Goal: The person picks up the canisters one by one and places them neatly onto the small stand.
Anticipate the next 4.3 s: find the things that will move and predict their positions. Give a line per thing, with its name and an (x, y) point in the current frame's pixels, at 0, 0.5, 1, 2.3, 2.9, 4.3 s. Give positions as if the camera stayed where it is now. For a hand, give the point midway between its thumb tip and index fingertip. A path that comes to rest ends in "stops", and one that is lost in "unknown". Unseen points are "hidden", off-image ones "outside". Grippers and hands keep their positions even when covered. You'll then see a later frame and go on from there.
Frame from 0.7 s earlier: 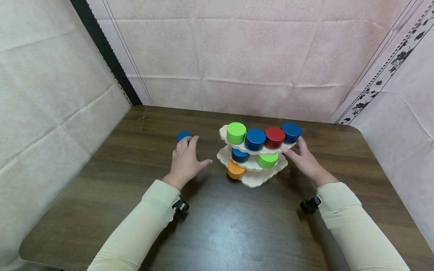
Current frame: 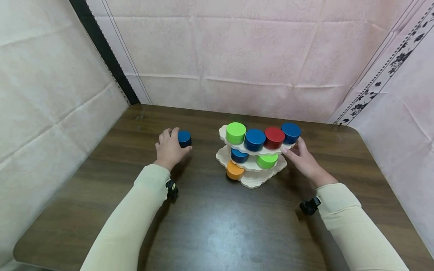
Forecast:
blue round canister: (184, 139) (184, 139) (183, 138) (186, 138) (193, 138) (225, 159)
left hand: (183, 137) (179, 136) (180, 139) (183, 138) (191, 138) (223, 160)

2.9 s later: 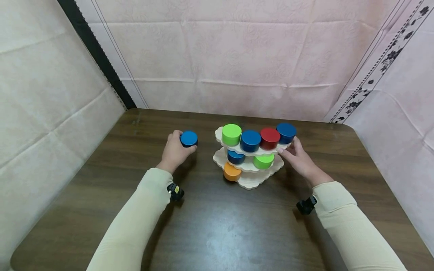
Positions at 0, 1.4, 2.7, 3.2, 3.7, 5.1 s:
blue round canister: (189, 140) (221, 160) (256, 186) (259, 186) (260, 184) (261, 180)
left hand: (188, 140) (220, 161) (253, 186) (256, 186) (257, 185) (255, 182)

